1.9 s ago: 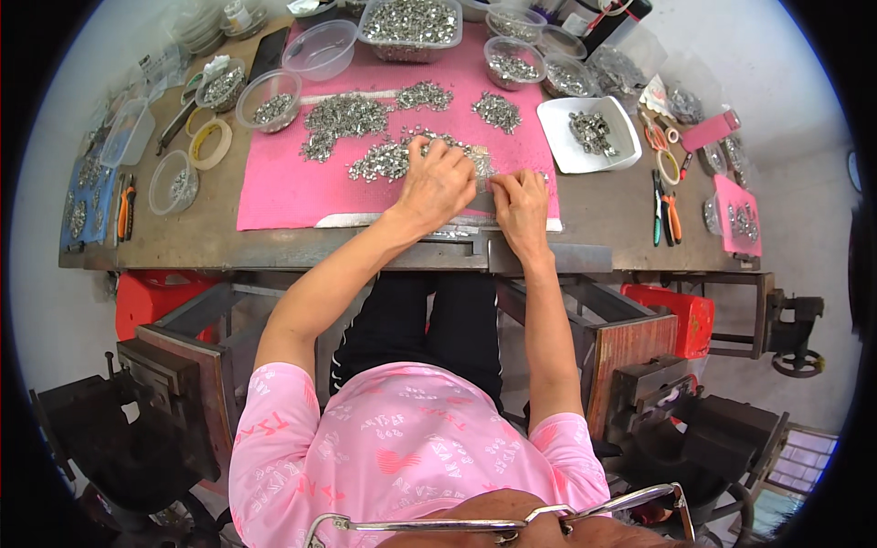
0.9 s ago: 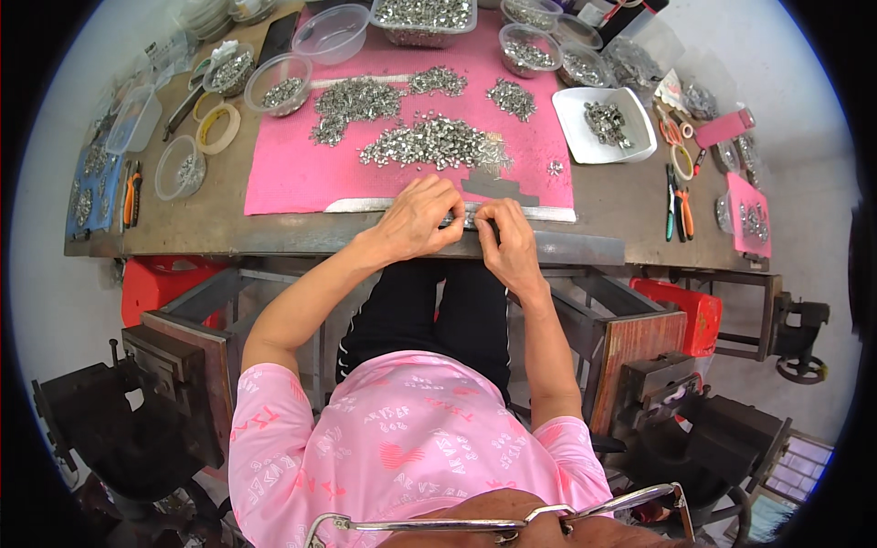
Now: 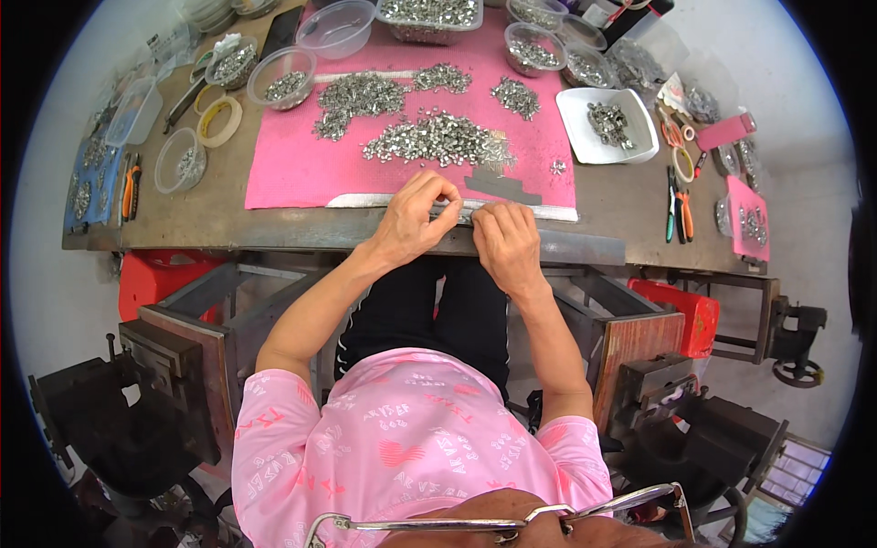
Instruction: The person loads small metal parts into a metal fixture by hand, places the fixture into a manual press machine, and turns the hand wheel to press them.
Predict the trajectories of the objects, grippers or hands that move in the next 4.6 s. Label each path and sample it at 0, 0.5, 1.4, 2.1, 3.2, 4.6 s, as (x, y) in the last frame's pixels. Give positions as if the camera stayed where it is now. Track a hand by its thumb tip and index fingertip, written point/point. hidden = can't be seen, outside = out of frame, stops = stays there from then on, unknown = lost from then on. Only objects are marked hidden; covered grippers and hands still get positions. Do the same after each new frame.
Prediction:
long metal fixture: (455, 215) (455, 215) (444, 218) (450, 219) (440, 219) (400, 218)
left hand: (454, 206)/(450, 198) (470, 210)/(470, 205) (450, 224)/(450, 206) (450, 225)/(449, 209) (449, 226)/(448, 207) (424, 172)/(430, 163)
right hand: (479, 224)/(480, 215) (484, 209)/(488, 202) (479, 222)/(478, 215) (501, 170)/(497, 163) (513, 180)/(515, 176) (469, 185)/(471, 179)

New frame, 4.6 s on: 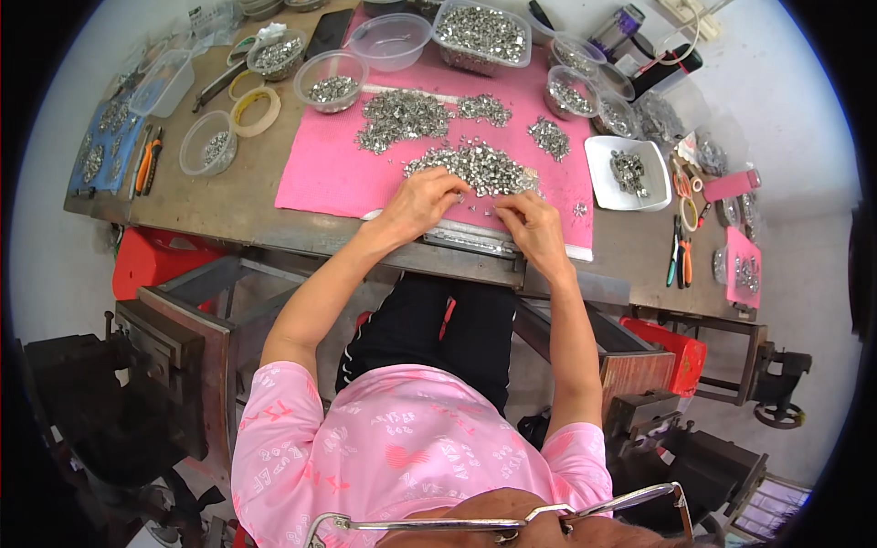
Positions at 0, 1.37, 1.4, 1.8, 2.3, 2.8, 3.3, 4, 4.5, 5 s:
left hand: (458, 196)/(464, 189) (445, 231)/(442, 226) (444, 232)/(442, 227) (445, 236)/(441, 230) (442, 241)/(442, 230) (451, 203)/(450, 194) (440, 203)/(437, 197) (436, 206)/(440, 202) stops
right hand: (498, 215)/(500, 210) (462, 239)/(466, 236) (461, 239)/(466, 236) (461, 237)/(464, 235) (460, 238)/(461, 235) (492, 219)/(492, 211) (498, 212)/(502, 210) (479, 233)/(480, 230) (473, 240)/(476, 236) (479, 235)/(480, 229)

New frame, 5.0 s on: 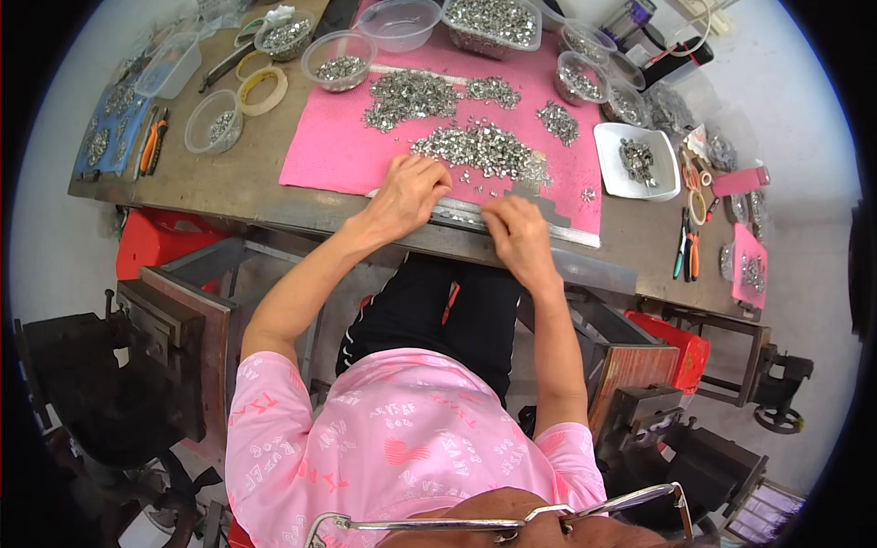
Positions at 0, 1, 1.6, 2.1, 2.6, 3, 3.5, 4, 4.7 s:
left hand: (445, 191)/(444, 187) (463, 221)/(462, 215) (456, 174)/(456, 168) (444, 180)/(446, 177) (445, 179)/(443, 175) (472, 212)/(471, 207) (475, 222)/(476, 218) (466, 221)/(471, 210) (462, 179)/(461, 174)
right hand: (485, 217)/(486, 210) (504, 195)/(504, 189) (490, 217)/(490, 213) (480, 222)/(482, 216) (477, 226)/(476, 217) (505, 198)/(505, 189) (503, 190)/(508, 188) (492, 222)/(495, 219) (485, 198)/(485, 192)

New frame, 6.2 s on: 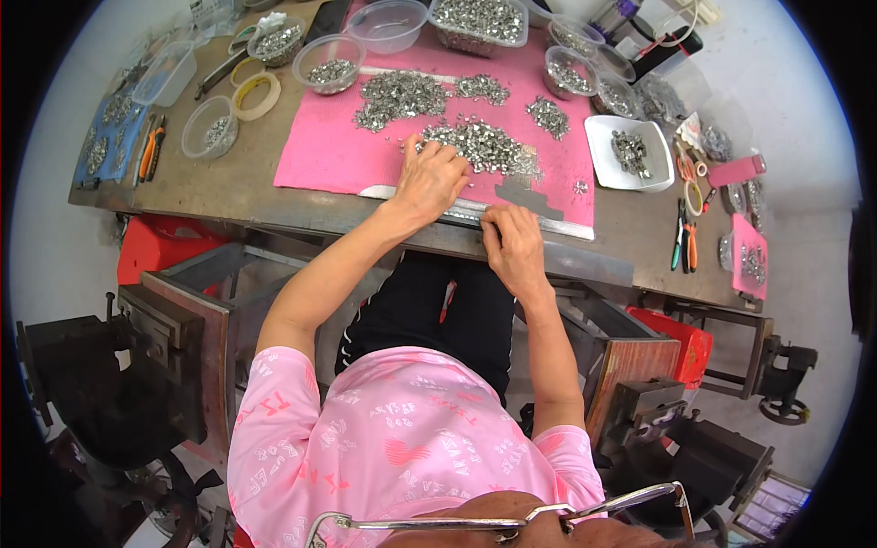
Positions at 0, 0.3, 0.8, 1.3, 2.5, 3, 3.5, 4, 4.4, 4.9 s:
long metal fixture: (466, 216) (466, 216) (478, 222) (485, 222) (474, 221) (477, 220) (481, 222) (476, 223) (485, 222) (486, 233)
left hand: (465, 179)/(459, 175) (468, 181)/(466, 176) (474, 201)/(475, 196) (481, 220)/(480, 214) (475, 230)/(479, 216) (475, 230)/(474, 217) (475, 230)/(476, 213) (475, 230)/(477, 215) (475, 232)/(488, 217) (441, 229)/(442, 205)
right hand: (487, 224)/(489, 219) (490, 222)/(490, 217) (520, 216)/(520, 207) (526, 212)/(525, 204) (455, 170)/(462, 167) (509, 194)/(512, 192) (503, 216)/(506, 213) (493, 225)/(496, 219) (518, 241)/(526, 219) (517, 270)/(533, 236)

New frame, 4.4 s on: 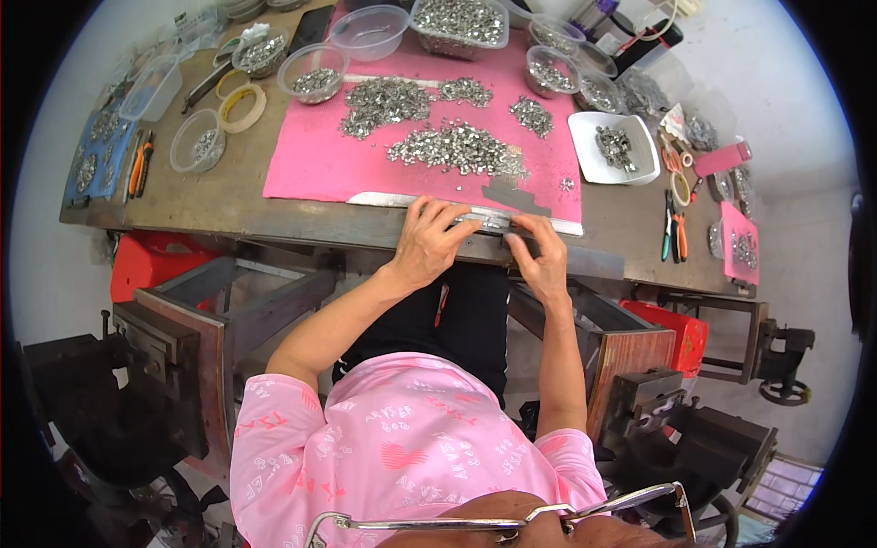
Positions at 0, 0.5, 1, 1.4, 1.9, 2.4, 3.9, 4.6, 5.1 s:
long metal fixture: (474, 223) (467, 231) (628, 367) (640, 397) (641, 400) (641, 403) (638, 391) (635, 387) (537, 273)
large dark press hand wheel: hidden (686, 542) (686, 542) (686, 542) (686, 542) (685, 534) (672, 540) (699, 529) (699, 529)
left hand: (464, 234)/(476, 218) (430, 232)/(431, 208) (618, 336)/(638, 324) (657, 381)/(666, 383) (627, 412)/(651, 388) (614, 425)/(652, 396) (670, 376)/(682, 378) (630, 384)/(644, 377) (521, 282)/(524, 262)
right hand: (507, 240)/(515, 218) (508, 269)/(522, 235) (611, 408)/(634, 405) (611, 401)/(620, 422) outside outside unknown

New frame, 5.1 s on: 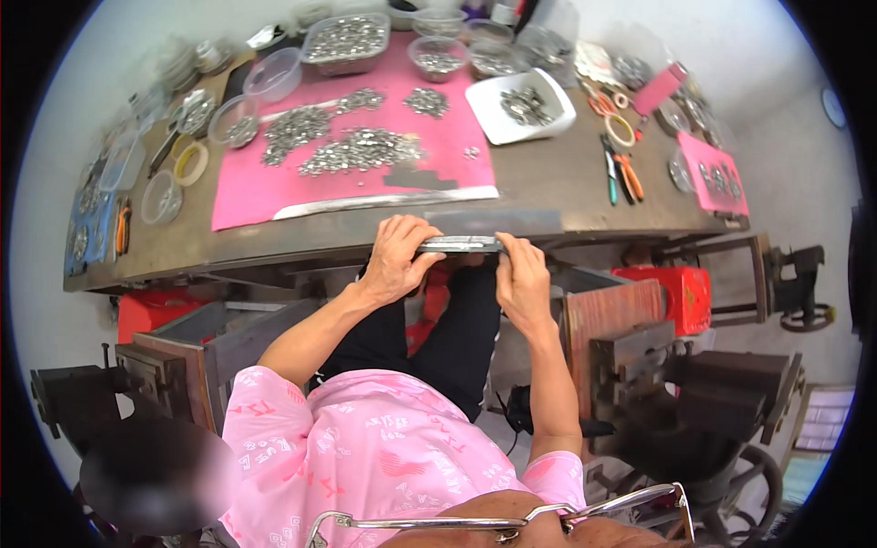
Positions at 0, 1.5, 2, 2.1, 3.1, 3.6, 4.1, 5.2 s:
long metal fixture: (458, 245) (384, 215) (382, 215) (383, 214) (388, 219) stops
left hand: (441, 257)/(438, 237) (328, 244)/(332, 236) (367, 226)/(347, 192) (369, 225)/(348, 191) (392, 202)/(386, 175) (456, 160)/(456, 155) stops
right hand: (504, 257)/(504, 232) (404, 221)/(420, 195) (415, 205)/(409, 197) (416, 206)/(409, 196) (474, 183)/(473, 163) (482, 182)/(479, 175) (467, 170)/(470, 167) (466, 172)/(469, 168)

